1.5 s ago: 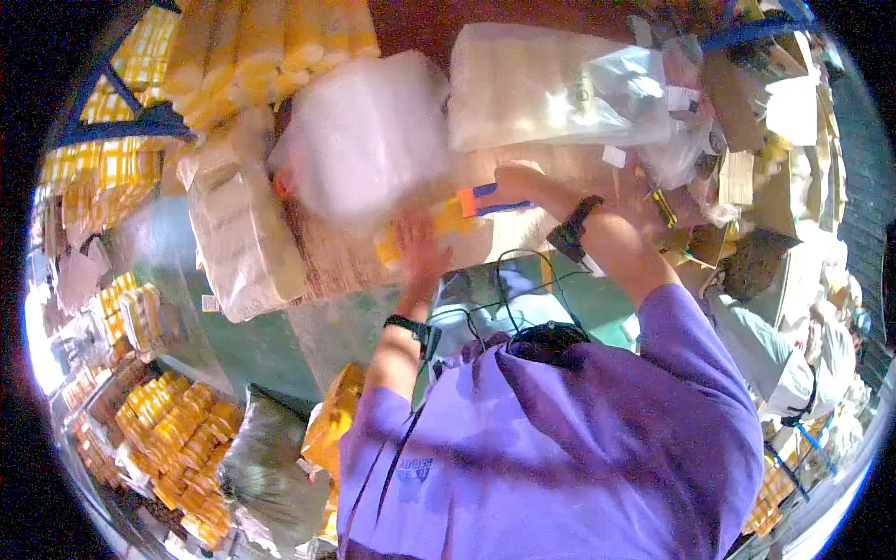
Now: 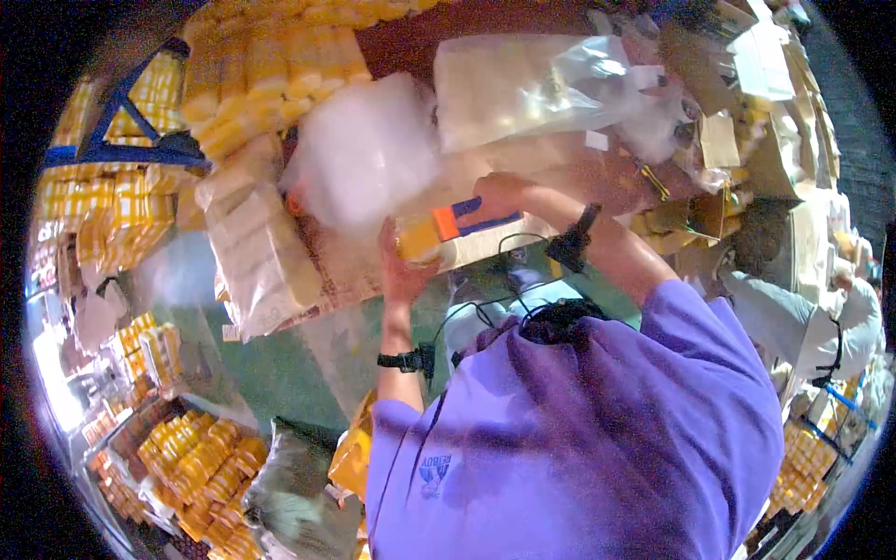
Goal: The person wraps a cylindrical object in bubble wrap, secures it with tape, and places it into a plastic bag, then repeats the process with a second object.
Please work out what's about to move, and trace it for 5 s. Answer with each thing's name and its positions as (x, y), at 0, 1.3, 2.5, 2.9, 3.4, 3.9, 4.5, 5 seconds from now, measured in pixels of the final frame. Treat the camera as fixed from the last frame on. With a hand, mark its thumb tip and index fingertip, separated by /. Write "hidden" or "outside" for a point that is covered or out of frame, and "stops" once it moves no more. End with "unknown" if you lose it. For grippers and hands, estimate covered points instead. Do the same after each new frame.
orange and blue tape dispenser: (463, 217) (418, 242) (520, 214) (529, 197) (515, 202) (483, 224) (494, 236) (566, 224)
yellow-taped wrapped cylinder: (417, 238) (404, 254) (451, 234) (433, 235) (441, 221) (428, 236) (438, 235) (434, 247)
left hand: (441, 256)/(395, 219) (407, 244)/(399, 241) (437, 238)/(423, 211) (480, 242)/(477, 206) (475, 230)/(433, 199) (451, 252)/(437, 209) (465, 236)/(439, 214) (444, 252)/(422, 229)
right hand: (460, 228)/(489, 209) (418, 249)/(433, 231) (515, 220)/(536, 217) (520, 206)/(530, 209) (510, 213)/(530, 206) (478, 235)/(508, 222) (483, 245)/(513, 230) (548, 228)/(550, 224)

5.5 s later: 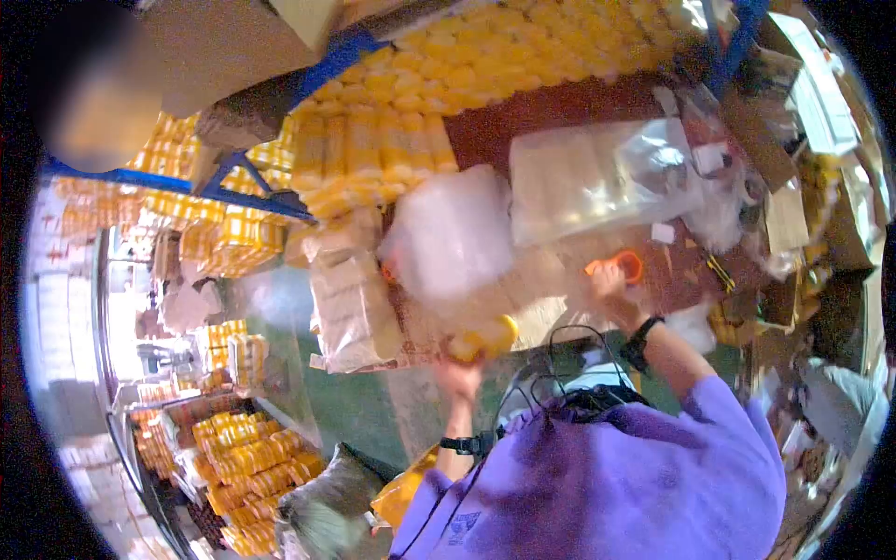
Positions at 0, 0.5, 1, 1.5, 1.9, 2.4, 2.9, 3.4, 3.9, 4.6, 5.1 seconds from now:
yellow-taped wrapped cylinder: (480, 339) (445, 291) (344, 144) (358, 145) stops
beige cylinder with green lettering: hidden hidden hidden hidden hidden (627, 181) (621, 196) (520, 336) (493, 350) (552, 345) (574, 342)
bubble wrap sheet: hidden hidden hidden hidden (460, 245) (454, 241) (456, 253) (450, 256) (441, 261) (456, 255) (464, 255)
left hand: (485, 351)/(453, 337) (406, 321)/(387, 313) (418, 352)/(420, 349) (429, 307)/(431, 305) (430, 317)/(426, 314) (462, 337)/(441, 323) (461, 323)/(453, 322) (460, 320)/(460, 327) (425, 327)/(426, 326) (506, 315)/(508, 310) (508, 306)/(508, 295)
right hand: (588, 304)/(595, 283) (453, 318)/(449, 277) (313, 155)/(319, 158) (442, 214)/(450, 214) (617, 187)/(620, 185) (623, 187)/(617, 186) (639, 245)/(627, 214) (536, 352)/(535, 334) (511, 370)/(512, 352) (588, 357)/(570, 350) (600, 350)/(588, 348)

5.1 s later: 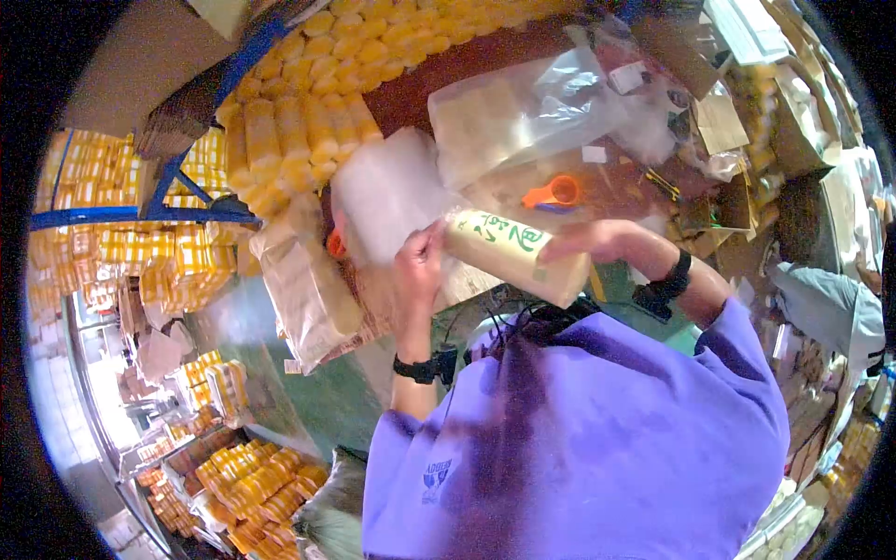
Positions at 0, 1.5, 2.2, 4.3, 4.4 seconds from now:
beige cylinder with green lettering: (515, 253) (464, 229) (476, 240) (445, 270) (452, 267)
bubble wrap sheet: (395, 203) (378, 155) (411, 197) (444, 270) (449, 269)
left hand: (441, 232)/(440, 224) (393, 213)/(373, 199) (402, 233)/(410, 208) (447, 289)/(437, 285) (438, 298)/(407, 293)
right hand: (542, 253)/(533, 260) (502, 275)/(488, 217) (505, 282)/(479, 226) (462, 255)/(460, 257) (481, 246)/(474, 248)

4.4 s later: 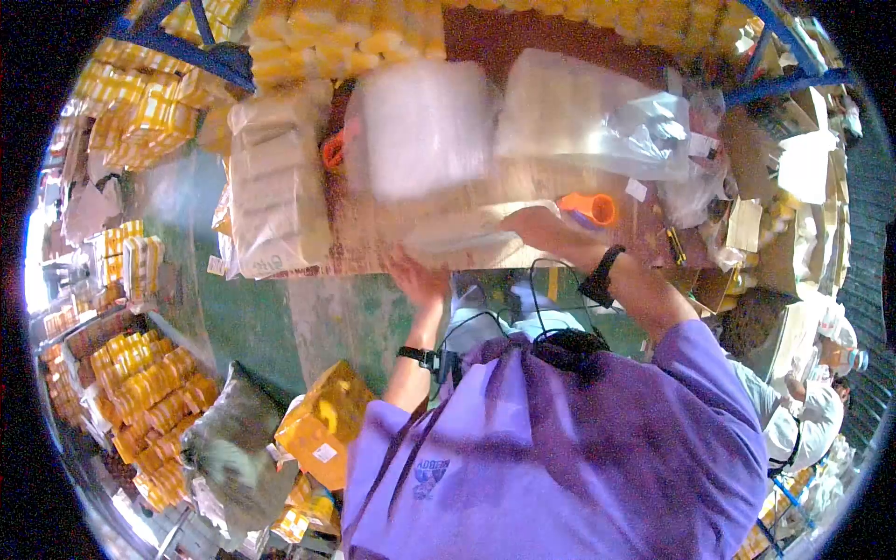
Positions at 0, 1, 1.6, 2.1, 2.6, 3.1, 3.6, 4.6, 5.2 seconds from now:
orange and blue tape dispenser: (588, 209) (588, 209) (588, 209) (588, 209) (588, 209) (588, 209) (509, 221) (490, 216) (498, 220)
beige cylinder with green lettering: (469, 235) (489, 244) (496, 230) (481, 238) (477, 240) (472, 234) (469, 235) (462, 241) (459, 243)
bubble wrap sheet: (455, 232) (485, 239) (493, 227) (479, 235) (475, 236) (473, 231) (469, 233) (462, 241) (459, 243)
left hand: (438, 262)/(405, 243) (456, 256)/(454, 245) (466, 237)/(462, 231) (478, 239)/(477, 229) (490, 232)/(452, 207) (487, 238)/(470, 206) (488, 239)/(476, 226) (481, 233)/(458, 201) (482, 250)/(456, 208)
right hand: (512, 228)/(501, 226) (513, 255)/(517, 254) (529, 227)/(544, 211) (482, 238)/(485, 220) (480, 252)/(489, 241) (579, 219)/(591, 209) (504, 229)/(531, 232) (482, 219)/(513, 224) (487, 222)/(519, 228)

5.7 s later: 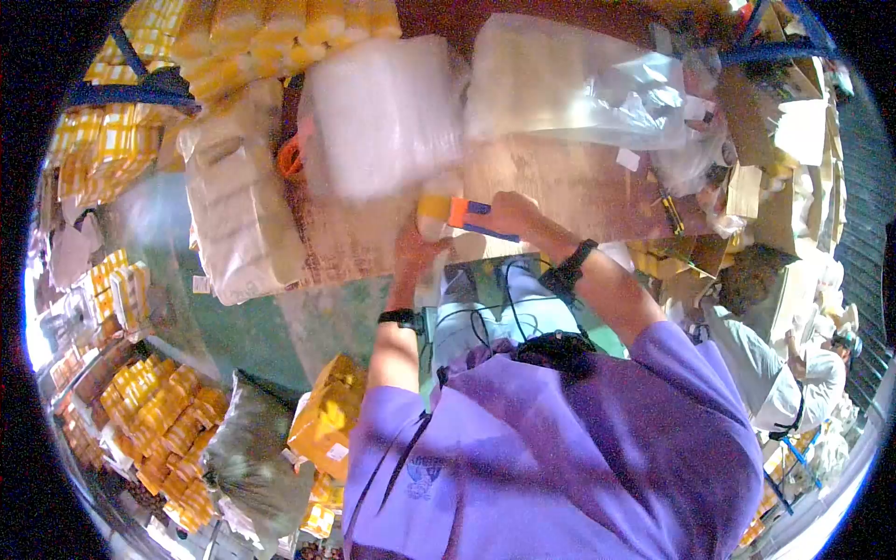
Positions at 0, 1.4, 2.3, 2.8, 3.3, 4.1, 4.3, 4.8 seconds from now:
orange and blue tape dispenser: (476, 217) (473, 226) (471, 229) (473, 227) (477, 215) (536, 229) (524, 235) (465, 229)
beige cylinder with green lettering: (428, 241) (426, 243) (420, 246) (419, 241) (424, 237) (486, 204) stops
bubble wrap sheet: (428, 241) (426, 243) (420, 246) (419, 241) (424, 237) (486, 204) stops
left hand: (450, 237)/(423, 209) (459, 249)/(426, 209) (450, 243)/(413, 201) (450, 229)/(417, 200) (456, 225)/(424, 201) (490, 228)/(463, 195) (467, 242)/(445, 214) (468, 246)/(460, 243)
right hand: (465, 222)/(499, 218) (463, 227)/(494, 233) (459, 229)/(489, 235) (459, 227)/(483, 233) (468, 213)/(484, 219) (529, 239)/(536, 234) (521, 243)/(528, 239) (459, 225)/(490, 239)

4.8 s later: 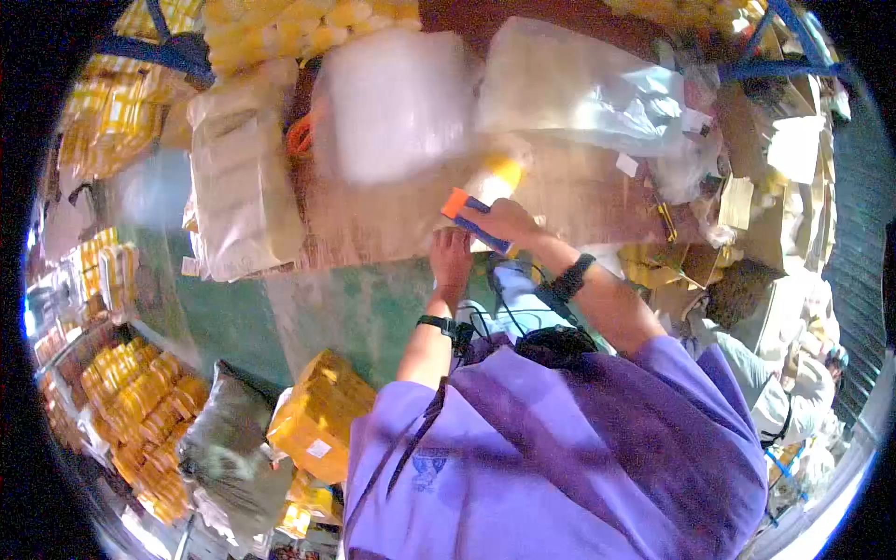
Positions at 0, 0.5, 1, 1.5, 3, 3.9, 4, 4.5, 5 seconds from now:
orange and blue tape dispenser: (472, 214) (477, 221) (476, 223) (483, 226) (485, 234) (492, 243) (486, 243) (482, 243) (472, 243)
beige cylinder with green lettering: (484, 195) (486, 197) (485, 197) (480, 191) (472, 201) (460, 201) (457, 203) (448, 203) (443, 203)
bubble wrap sheet: (484, 195) (486, 197) (485, 197) (480, 191) (472, 201) (460, 201) (457, 203) (448, 203) (443, 203)
left hand: (470, 236)/(462, 232) (471, 240)/(454, 206) (474, 242)/(454, 214) (470, 236)/(443, 200) (491, 253)/(454, 226) (475, 253)/(442, 219) (465, 259)/(432, 223) (463, 260)/(433, 221) (456, 253)/(418, 215)
right hand: (465, 212)/(493, 229) (464, 219)/(499, 228) (466, 222)/(500, 234) (474, 223)/(504, 241) (476, 239)/(505, 241) (487, 250)/(515, 244) (479, 252)/(505, 245) (476, 252)/(504, 243) (465, 252)/(493, 244)

